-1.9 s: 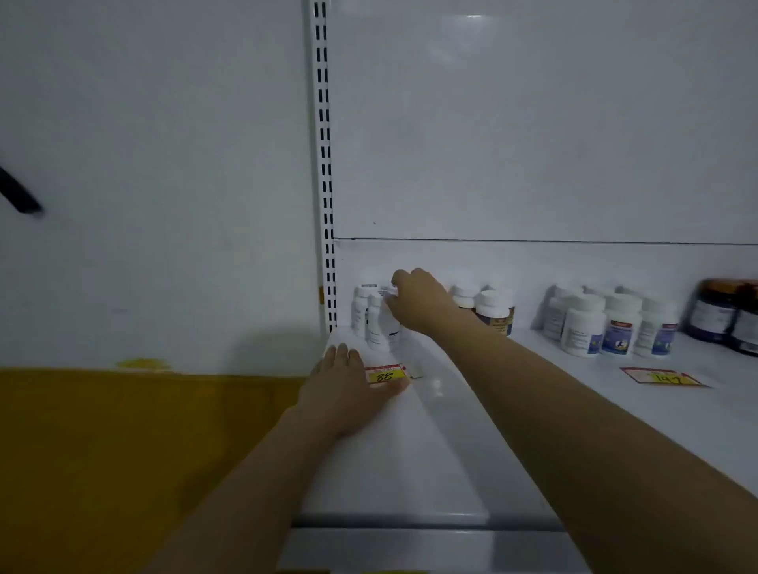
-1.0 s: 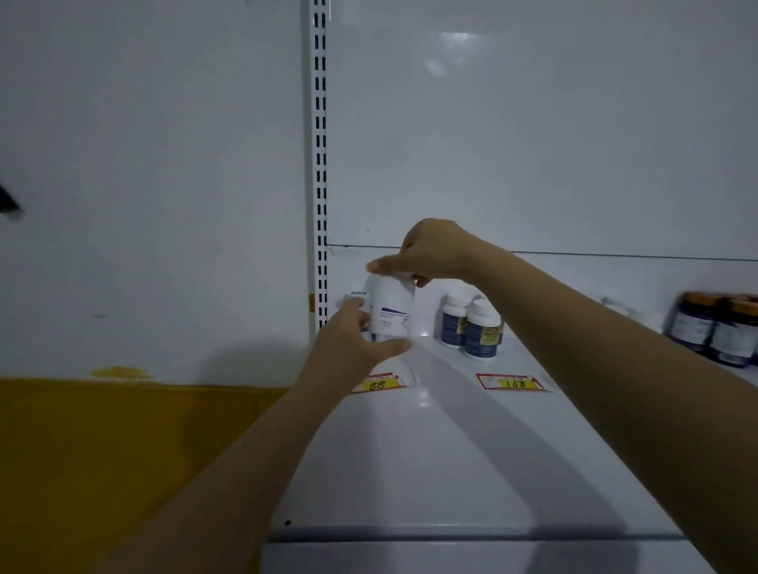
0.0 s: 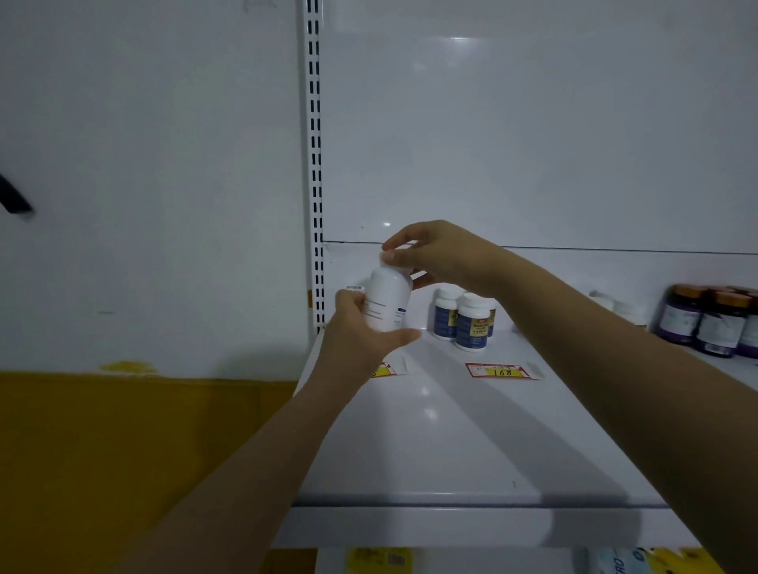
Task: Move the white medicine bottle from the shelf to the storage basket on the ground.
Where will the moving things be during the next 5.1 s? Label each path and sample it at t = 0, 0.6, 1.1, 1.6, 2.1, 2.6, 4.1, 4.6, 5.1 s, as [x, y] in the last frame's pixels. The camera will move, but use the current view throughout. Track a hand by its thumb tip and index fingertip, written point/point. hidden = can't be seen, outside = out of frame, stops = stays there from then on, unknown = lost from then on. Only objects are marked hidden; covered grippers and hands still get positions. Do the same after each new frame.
white medicine bottle with blue stripe: [388, 293] [392, 297] [384, 295] [392, 282] [289, 305] [35, 405] outside outside outside
left hand: [415, 325]/[374, 294] [411, 333]/[384, 307] [403, 330]/[375, 300] [353, 322]/[336, 300] [218, 373]/[199, 360] outside outside outside outside
right hand: [381, 252]/[381, 251] [385, 273]/[376, 252] [375, 278]/[371, 253] [376, 257]/[384, 243] [275, 285]/[286, 269] [16, 384]/[50, 363] outside outside [113, 565]/[113, 552]

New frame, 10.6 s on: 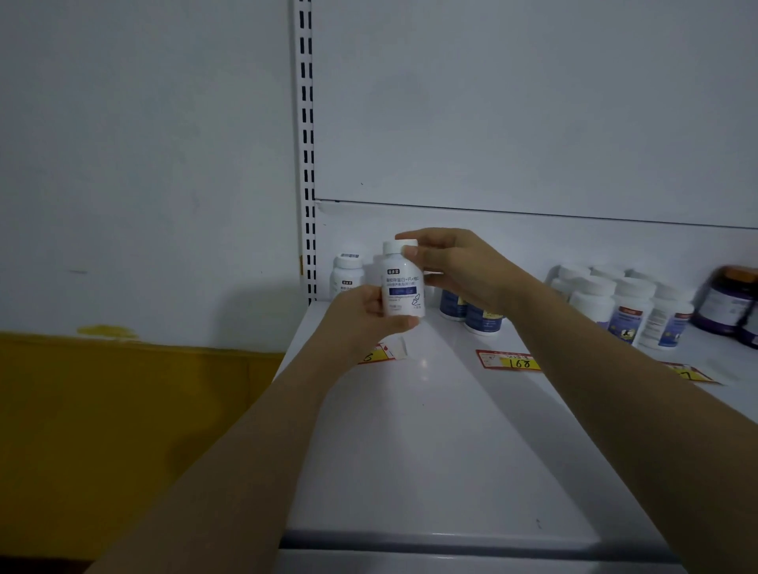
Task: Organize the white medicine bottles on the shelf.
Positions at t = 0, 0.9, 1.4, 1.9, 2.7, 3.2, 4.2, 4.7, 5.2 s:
white medicine bottle with blue stripe: [402, 281] [384, 272] [406, 283] [416, 271] [388, 266] [378, 284] stops
white medicine bottle with blue stripe: [347, 277] [347, 277] [347, 277] [347, 277] [347, 277] [347, 277] [348, 239] [384, 282] [386, 285]
left hand: [417, 319]/[406, 294] [387, 306]/[371, 266] [400, 262]/[410, 301] [421, 312]/[412, 280] [413, 368]/[348, 303] [404, 376]/[336, 321] [384, 304]/[340, 275] [397, 319]/[378, 293] [399, 323]/[382, 294]
right hand: [404, 250]/[392, 239] [385, 297]/[378, 248] [398, 249]/[407, 276] [416, 242]/[405, 229] [387, 246]/[388, 231] [376, 276]/[379, 247] [339, 196]/[347, 188] [379, 238]/[372, 240] [390, 241]/[380, 239]

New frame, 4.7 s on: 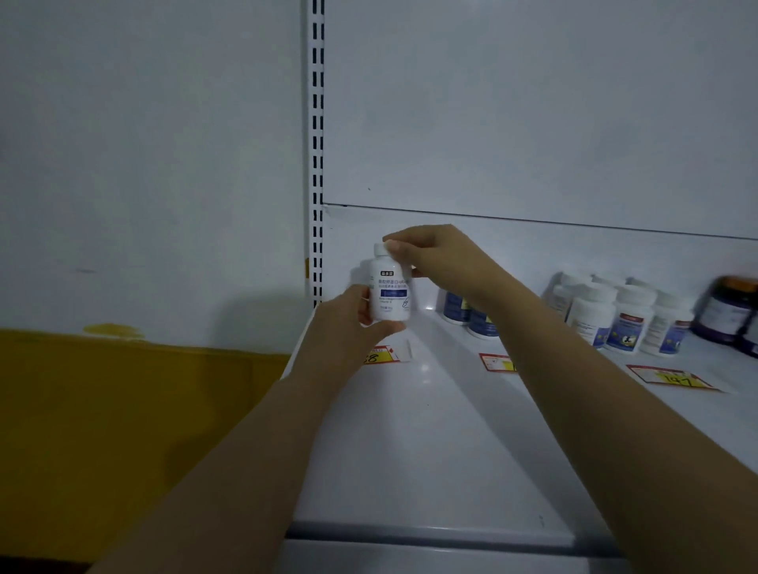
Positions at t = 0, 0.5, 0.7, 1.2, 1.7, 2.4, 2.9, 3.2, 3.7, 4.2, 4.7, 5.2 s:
white medicine bottle with blue stripe: [391, 284] [393, 287] [398, 287] [400, 281] [402, 285] [406, 286] [403, 290] [369, 258] [407, 251] [424, 288] [381, 298] [353, 275]
left hand: [403, 321]/[384, 295] [404, 325]/[389, 296] [410, 323]/[383, 293] [414, 317]/[382, 291] [422, 320]/[387, 291] [421, 323]/[407, 296] [416, 326]/[398, 300] [376, 284]/[354, 248] [416, 294]/[404, 264] [437, 303]/[422, 311] [388, 330]/[375, 300] [419, 368]/[355, 312]
right hand: [386, 241]/[380, 243] [397, 244]/[388, 242] [388, 238]/[392, 242] [393, 239]/[392, 236] [399, 239]/[387, 230] [411, 248]/[403, 224] [401, 266]/[398, 263] [357, 274]/[370, 229] [412, 215]/[409, 214] [425, 248]/[420, 268] [380, 268]/[386, 260] [350, 252]/[355, 248]

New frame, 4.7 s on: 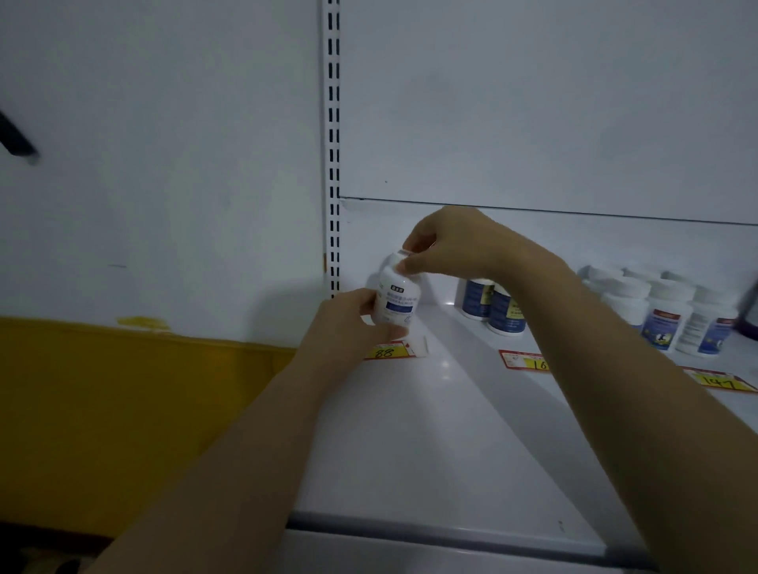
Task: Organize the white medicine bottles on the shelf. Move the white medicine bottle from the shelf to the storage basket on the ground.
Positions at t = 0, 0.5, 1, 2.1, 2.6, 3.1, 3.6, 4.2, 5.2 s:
white medicine bottle with blue stripe: [397, 292] [370, 269] [376, 281] stops
white bottle with dark blue and gold label: [507, 308] hidden hidden [573, 304] [607, 304] [610, 307] [622, 309] [730, 275] [690, 313]
left hand: [404, 325]/[391, 295] [435, 364]/[371, 307] [436, 365]/[369, 304] [575, 376]/[484, 329] [556, 334]/[526, 309] [571, 344]/[528, 311] [592, 329]/[566, 326] [560, 339]/[507, 309] [485, 352]/[447, 335]
right hand: [396, 262]/[402, 254] [366, 247]/[372, 242] [376, 247]/[384, 237] [524, 284]/[525, 265] [565, 258]/[551, 257] [560, 258]/[549, 266] [559, 255]/[561, 282] [603, 246]/[600, 215] [536, 271]/[520, 237]

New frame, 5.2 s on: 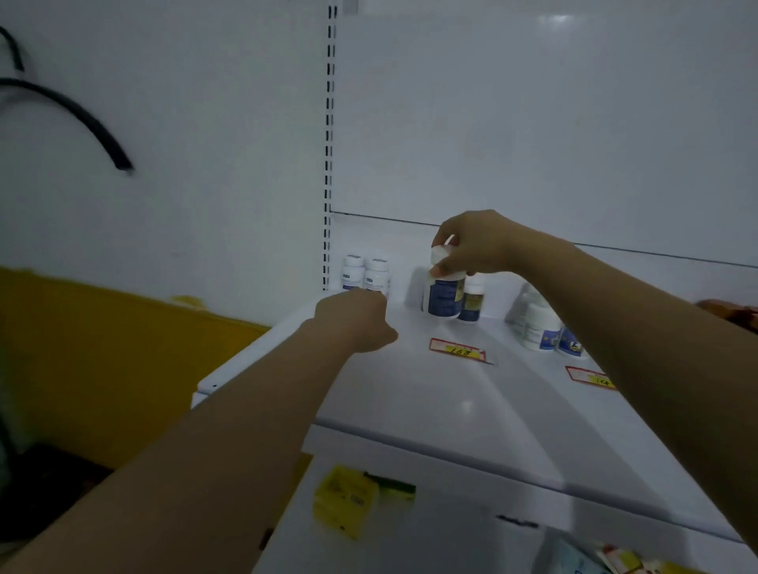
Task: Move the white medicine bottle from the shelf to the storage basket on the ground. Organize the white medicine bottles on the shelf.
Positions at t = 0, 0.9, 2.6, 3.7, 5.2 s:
white bottle with dark blue and gold label: [444, 284] outside [201, 561] [125, 445] hidden
left hand: [396, 327]/[377, 315] outside outside [126, 399]/[119, 397] outside
right hand: [429, 269]/[432, 246] outside [205, 561]/[209, 554] [154, 363]/[157, 364] outside

